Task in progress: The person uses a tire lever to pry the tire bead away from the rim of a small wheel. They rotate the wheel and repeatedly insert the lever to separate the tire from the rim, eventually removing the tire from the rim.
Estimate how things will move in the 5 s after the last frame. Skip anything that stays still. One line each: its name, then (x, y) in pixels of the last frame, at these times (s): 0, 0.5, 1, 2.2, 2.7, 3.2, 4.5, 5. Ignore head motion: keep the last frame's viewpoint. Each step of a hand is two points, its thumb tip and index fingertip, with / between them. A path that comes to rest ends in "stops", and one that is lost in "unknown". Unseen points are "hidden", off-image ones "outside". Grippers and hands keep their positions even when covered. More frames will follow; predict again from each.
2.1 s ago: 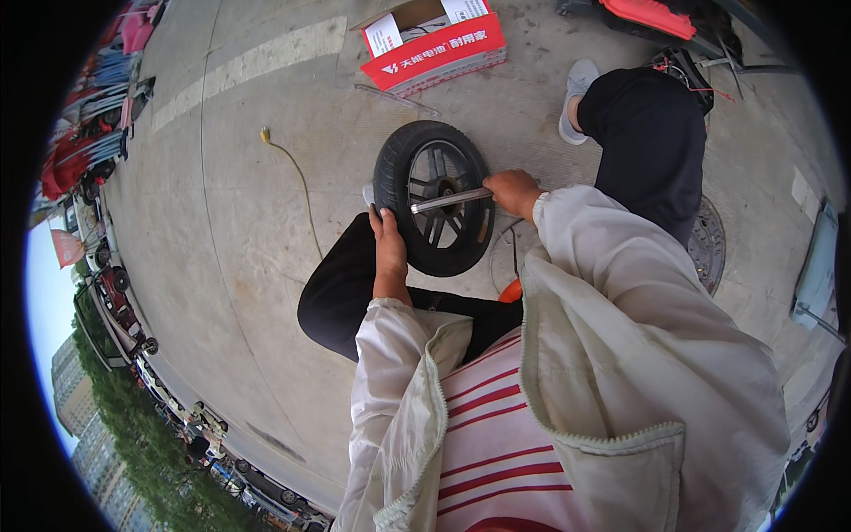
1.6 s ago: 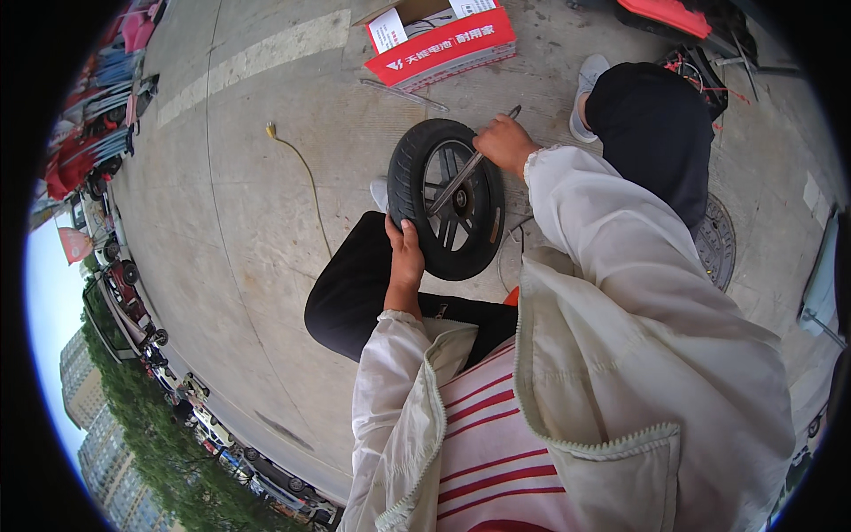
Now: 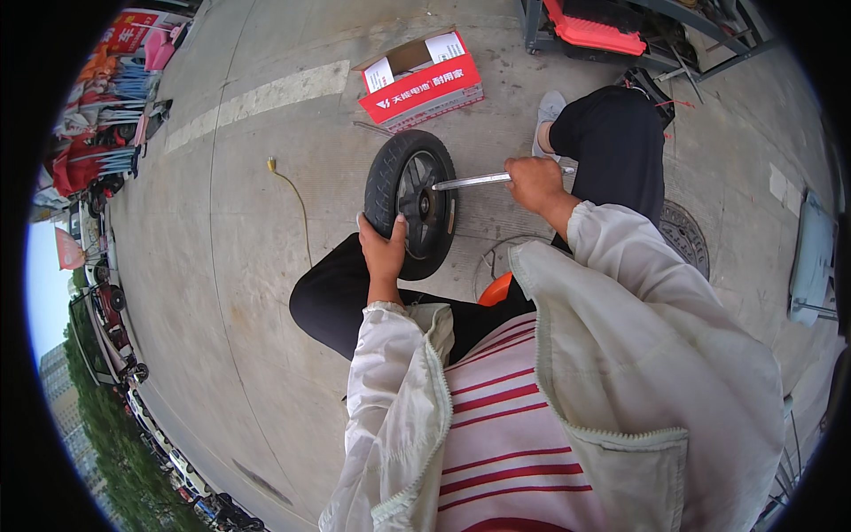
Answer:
metal tire lever: (489, 178) (459, 190) (464, 150) (438, 193) (439, 199) (433, 211) (452, 158) (442, 167)
left hand: (401, 218)/(362, 213) (409, 231)/(374, 219) (406, 230)/(380, 224) (394, 230)/(369, 215) (388, 230)/(364, 217) (389, 230)/(365, 218) (399, 234)/(363, 221) (407, 227)/(379, 226)
right hand: (511, 184)/(515, 176) (485, 192)/(481, 185) (440, 199)/(433, 190) (455, 192)/(454, 186) (457, 198)/(452, 193) (461, 207)/(461, 203) (463, 147)/(460, 148) (467, 179)/(480, 173)

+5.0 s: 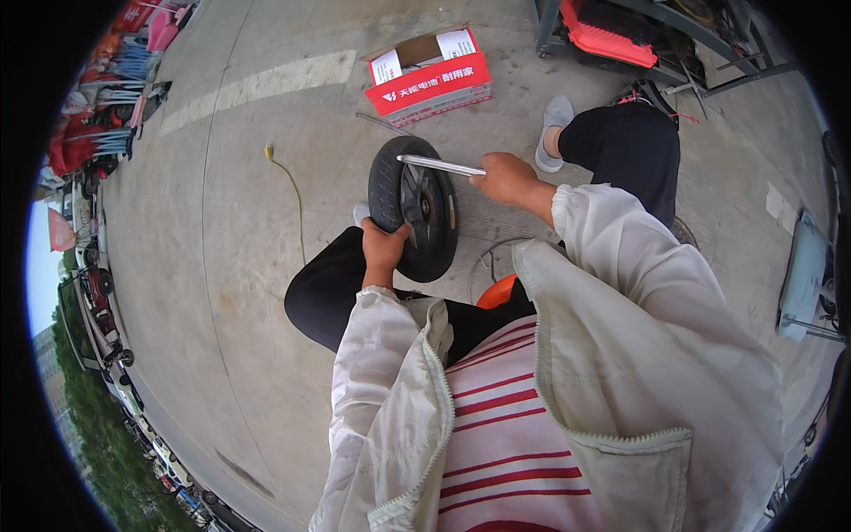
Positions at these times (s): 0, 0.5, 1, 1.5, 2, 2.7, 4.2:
metal tire lever: (449, 166) (389, 146) (370, 32) (465, 162) (489, 179) (489, 198) (487, 205)
left hand: (408, 225)/(379, 222) (421, 239)/(386, 223) (419, 245)/(386, 224) (408, 249)/(373, 224) (397, 234)/(362, 210) (407, 238)/(362, 210) (408, 234)/(364, 211)
right hand: (474, 180)/(487, 174) (420, 182)/(430, 175) (372, 90)/(395, 94) (484, 194)/(499, 206) (494, 204)/(505, 220) (502, 220)/(513, 221) (504, 226)/(515, 224)

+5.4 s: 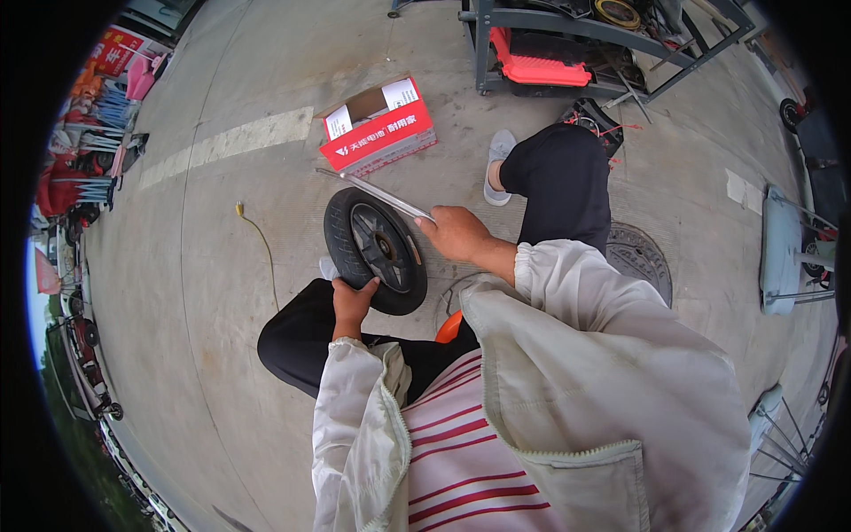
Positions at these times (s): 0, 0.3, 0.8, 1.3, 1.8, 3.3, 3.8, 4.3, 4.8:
small wheel with black tire: (376, 250) (380, 283) (381, 251) (394, 247) (389, 247) (405, 242) (398, 247) (408, 241) (392, 242)
metal tire lever: (395, 202) (214, 220) (323, 205) (384, 246) (346, 202) (398, 231) (378, 153) (410, 216) (403, 197)
left hand: (375, 283)/(345, 279) (374, 290)/(352, 275) (382, 290)/(353, 275) (390, 298)/(366, 274) (391, 282)/(363, 266) (400, 288)/(375, 268) (391, 282)/(370, 267) (395, 285)/(374, 268) (376, 275)/(346, 246)
right hand: (417, 223)/(436, 228) (302, 246)/(317, 230) (363, 238)/(385, 238) (411, 260)/(426, 268) (384, 238)/(390, 228) (424, 254)/(439, 260) (401, 212)/(399, 206) (436, 245)/(456, 254) (436, 225)/(453, 237)

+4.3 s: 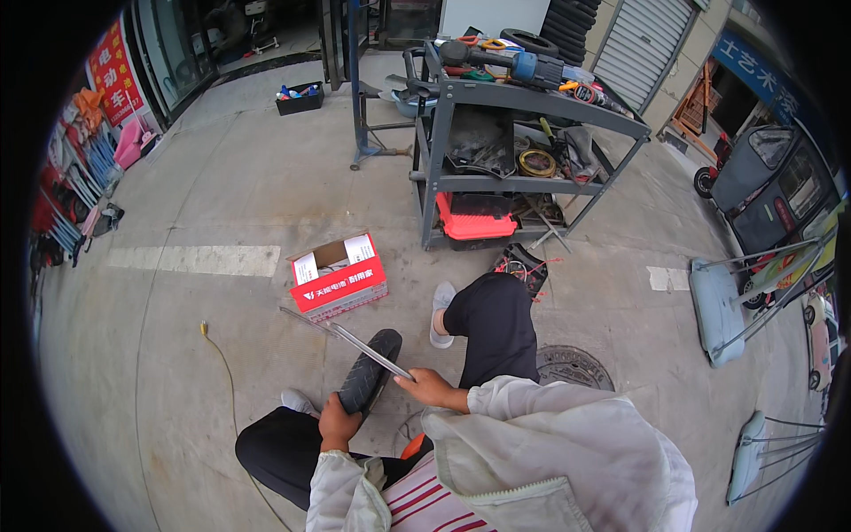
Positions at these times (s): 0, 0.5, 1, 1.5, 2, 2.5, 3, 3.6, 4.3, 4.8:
small wheel with black tire: (368, 376) (355, 377) (350, 374) (350, 372) (355, 373) (350, 376) (351, 373) (350, 375) (345, 373) (342, 380)
metal tire lever: (372, 354) (368, 338) (365, 359) (381, 345) (388, 339) (388, 348) (383, 374) (394, 388) (401, 363) (420, 348)
left hand: (358, 414)/(338, 399) (341, 405)/(315, 377) (338, 407)/(310, 377) (343, 401)/(314, 374) (354, 399)/(322, 368) (352, 402)/(315, 372) (349, 398)/(314, 369) (352, 397)/(315, 371) (339, 384)/(323, 384) (336, 389)/(325, 393)
right hand: (395, 378)/(412, 386) (396, 361)/(410, 371) (384, 379)/(398, 383) (410, 367)/(429, 369) (410, 364)/(427, 367) (420, 363)/(427, 355) (422, 373)/(411, 368) (430, 383)/(423, 380) (425, 382)/(424, 372) (421, 365)/(422, 368)

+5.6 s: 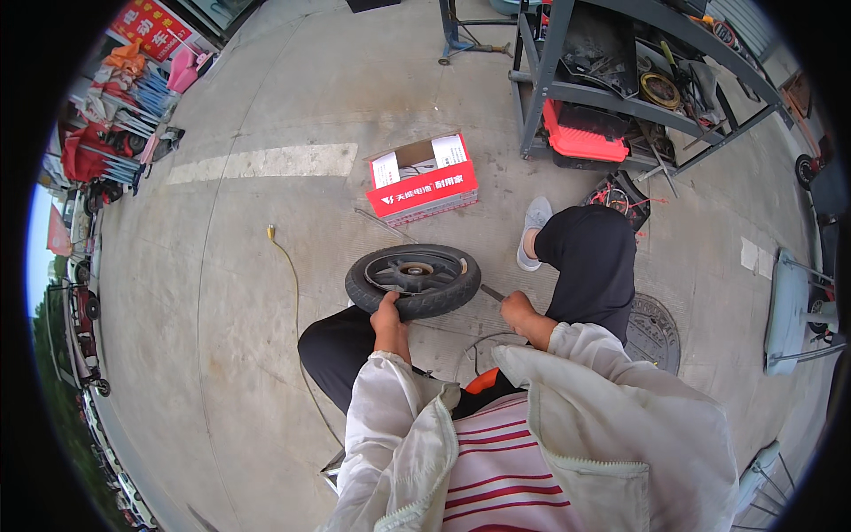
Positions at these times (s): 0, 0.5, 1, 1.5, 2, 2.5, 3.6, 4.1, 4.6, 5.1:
small wheel with black tire: (414, 279) (397, 182) (414, 227) stops
metal tire lever: (493, 293) (494, 294) (486, 278) (487, 229) stops
black tray of metal parts: (592, 121) (592, 121) (592, 121) (592, 121) (592, 121) (592, 121) (588, 126) (591, 130) (591, 153) (592, 156)
left hand: (396, 291)/(393, 291) (386, 201)/(386, 203) (393, 244)/(397, 250) (348, 272)/(352, 270) (404, 274)/(408, 272) (395, 245)/(402, 241) (436, 195)/(442, 198) (445, 187)/(452, 190) (450, 191)/(456, 194) (457, 190)/(463, 197)
right hand: (499, 300)/(500, 305) (499, 302)/(499, 312) (495, 289)/(488, 301) (467, 299)/(465, 310) (519, 260)/(506, 257) (536, 249)/(522, 246) (589, 115)/(575, 130) (598, 133)/(589, 144) (598, 195)/(587, 210) (595, 198)/(584, 213)

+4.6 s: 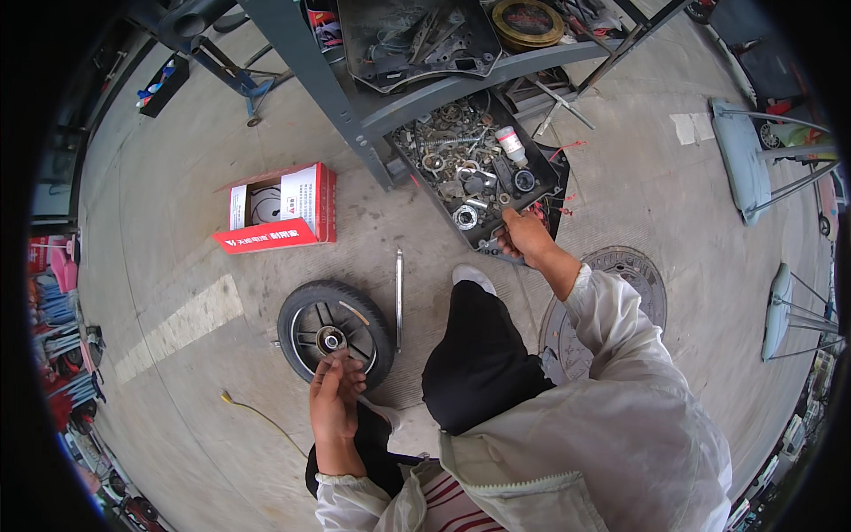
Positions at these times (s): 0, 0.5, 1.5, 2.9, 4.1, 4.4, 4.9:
black tray of metal parts: (469, 162) (472, 165) (464, 165) (474, 162) (479, 150) (455, 138) (443, 134)
small round metal part: hidden hidden hidden hidden (477, 151) (386, 234) (348, 437)
left hand: (335, 362)/(344, 353) (342, 351)/(353, 345) (414, 273)/(416, 253) (461, 173)/(447, 158) (475, 156)/(472, 143) (393, 234)/(386, 224) (349, 442)/(347, 433)
right hand: (503, 210)/(499, 236) (502, 216)/(497, 240) (491, 234)/(493, 251) (483, 211)/(491, 238) (478, 195)/(487, 221) (446, 172)/(458, 194) (505, 256)/(508, 261)

